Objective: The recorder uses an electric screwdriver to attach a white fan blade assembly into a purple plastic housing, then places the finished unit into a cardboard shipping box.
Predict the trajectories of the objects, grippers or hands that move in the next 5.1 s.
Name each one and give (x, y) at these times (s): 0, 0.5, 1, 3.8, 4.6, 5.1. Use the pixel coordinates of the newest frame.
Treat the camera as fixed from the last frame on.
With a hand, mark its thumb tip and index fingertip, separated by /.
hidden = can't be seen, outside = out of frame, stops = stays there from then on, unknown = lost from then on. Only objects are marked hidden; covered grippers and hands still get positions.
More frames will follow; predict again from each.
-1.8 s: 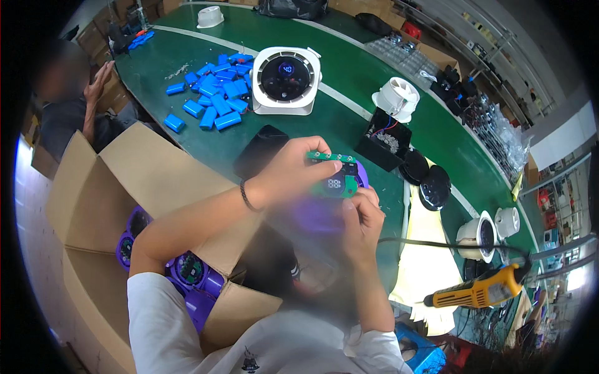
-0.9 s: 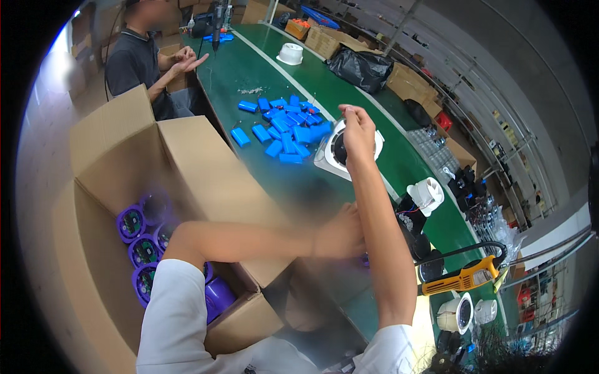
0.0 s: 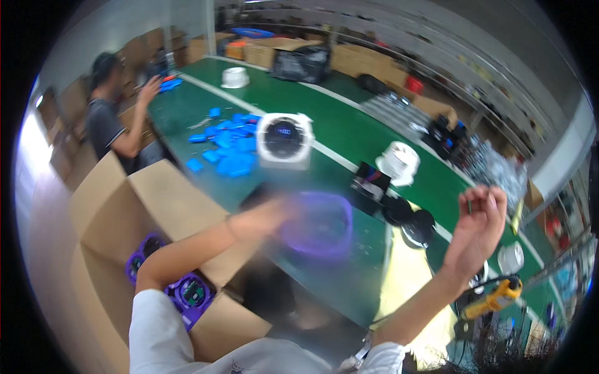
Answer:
purple fan housing with circuit board: (316, 224) (370, 134) (419, 184) stops
left hand: (303, 214)/(314, 201) (364, 128)/(359, 128) (371, 240)/(384, 205) (365, 270)/(370, 236) (370, 260)/(384, 246) (378, 259)/(379, 255)
right hand: (493, 201)/(491, 193) (505, 204)/(506, 198) (511, 203)/(511, 196) (554, 245)/(544, 238) (525, 229)/(515, 216) (518, 222)/(507, 205)

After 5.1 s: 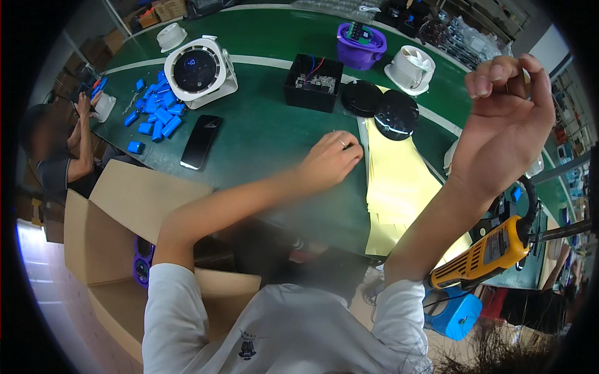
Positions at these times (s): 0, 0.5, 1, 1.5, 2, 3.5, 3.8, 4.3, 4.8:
purple fan housing with circuit board: hidden hidden hidden (185, 276) (185, 276) (188, 285) (186, 293) (115, 269) (255, 155)
yellow electric screwdriver: (481, 254) (481, 254) (481, 254) (481, 254) (481, 254) (481, 254) (481, 254) (448, 183) (421, 154)
left hand: (356, 162)/(356, 158) (354, 175)/(366, 145) (323, 148)/(339, 128) (316, 162)/(332, 133) (306, 167)/(315, 138) (211, 293)/(198, 283) (190, 282)/(188, 293) (156, 273)/(149, 273) (288, 178)/(281, 156)
right hand: (543, 92)/(519, 61) (536, 81)/(506, 48) (532, 76)/(502, 47) (450, 31)/(422, 29) (301, 53)/(293, 57) (367, 269)/(438, 268) (391, 267)/(479, 259) (417, 166)/(469, 160) (409, 142)/(419, 110)

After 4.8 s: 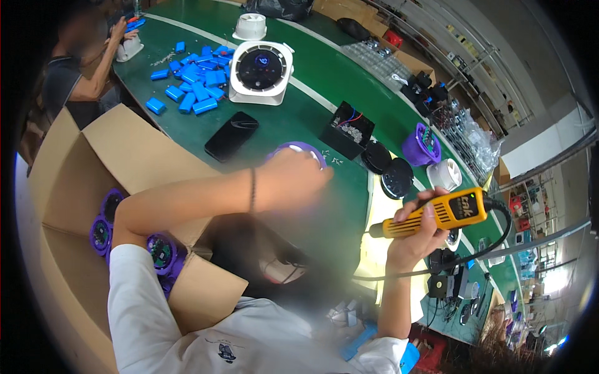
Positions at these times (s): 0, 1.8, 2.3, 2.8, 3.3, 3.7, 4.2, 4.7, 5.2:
purple fan housing with circuit board: (298, 173) (298, 173) (297, 175) (300, 172) (306, 164) (305, 169) (306, 169) (306, 169) (302, 163)
yellow electric screwdriver: (435, 214) (391, 172) (389, 174) (408, 174) (408, 163) (391, 166) (386, 166) (395, 167) (403, 160)
left hand: (313, 202)/(310, 182) (315, 200)/(336, 172) (316, 201)/(336, 173) (305, 204)/(338, 167) (303, 193)/(326, 153) (298, 193)/(326, 160) (298, 193)/(325, 160) (298, 192)/(326, 160) (297, 189)/(325, 153)
right hand: (430, 205)/(437, 187) (427, 158)/(379, 131) (419, 154)/(378, 133) (434, 151)/(405, 134) (437, 141)/(403, 121) (421, 142)/(386, 124) (406, 140)/(377, 126) (412, 137)/(388, 125) (428, 130)/(400, 119)

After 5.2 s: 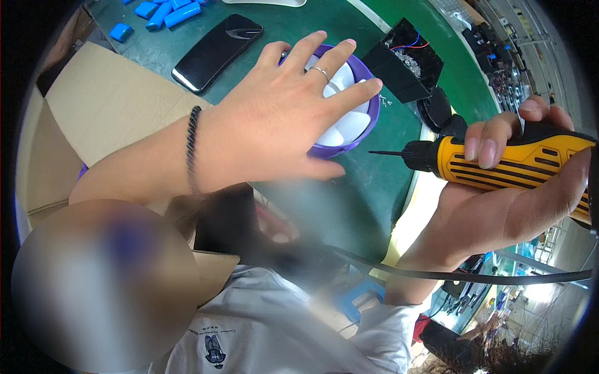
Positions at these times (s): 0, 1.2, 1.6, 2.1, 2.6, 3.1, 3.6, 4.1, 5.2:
purple fan housing with circuit board: (332, 101) (337, 108) (336, 106) (335, 106) (335, 106) (335, 105) (329, 89) (332, 92) (337, 96)
yellow electric screwdriver: (513, 163) (497, 149) (509, 156) (501, 151) (510, 162) (504, 148) (512, 157) (505, 145) (523, 125)
left hand: (317, 142)/(375, 91) (305, 145)/(383, 105) stops
right hand: (586, 167)/(541, 99) (554, 115)/(504, 79) (584, 152)/(535, 93) (579, 152)/(525, 86) (584, 157)/(538, 98) (575, 144)/(530, 94) (583, 154)/(540, 100) (570, 137)/(522, 78) (581, 122)/(518, 56)

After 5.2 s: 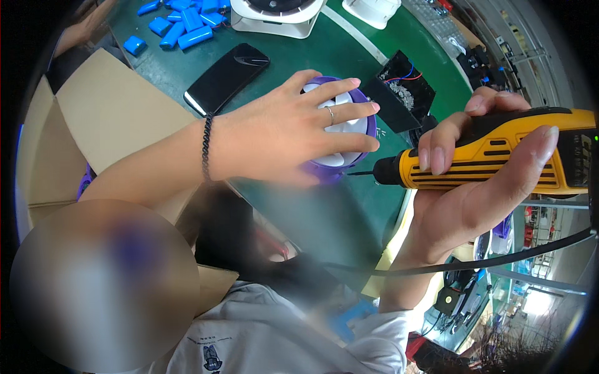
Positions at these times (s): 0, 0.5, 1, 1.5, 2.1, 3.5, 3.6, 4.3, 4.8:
yellow electric screwdriver: (494, 154) (477, 149) (475, 150) (474, 157) (484, 166) (476, 169) (478, 167) (492, 156) (530, 163)
right hand: (553, 144)/(494, 91) (549, 131)/(484, 83) (549, 135)/(486, 84) (547, 143)/(489, 89) (552, 147)/(501, 100) (558, 160)/(499, 101) unknown

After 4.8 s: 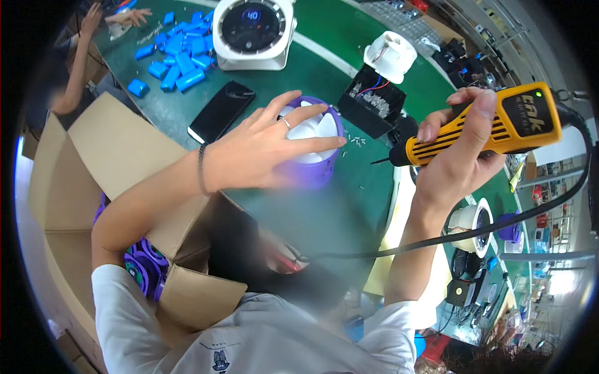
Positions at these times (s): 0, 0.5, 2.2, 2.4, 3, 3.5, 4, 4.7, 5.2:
purple fan housing with circuit board: (305, 143) (294, 162) (302, 175) (303, 175) (304, 174) (296, 172) (299, 173) (302, 182) (302, 182)
yellow electric screwdriver: (479, 129) (493, 135) (316, 86) hidden hidden hidden (442, 104) (491, 138) hidden
left hand: (290, 176)/(342, 140) (274, 107)/(294, 122) (287, 132)/(273, 135) (289, 131)/(275, 135) (289, 131)/(275, 132) (270, 179)/(275, 161) (275, 176)/(276, 164) (293, 143)/(288, 132) (309, 164)/(307, 157)
right hand: (489, 98)/(462, 98) (499, 105)/(482, 102) outside unknown

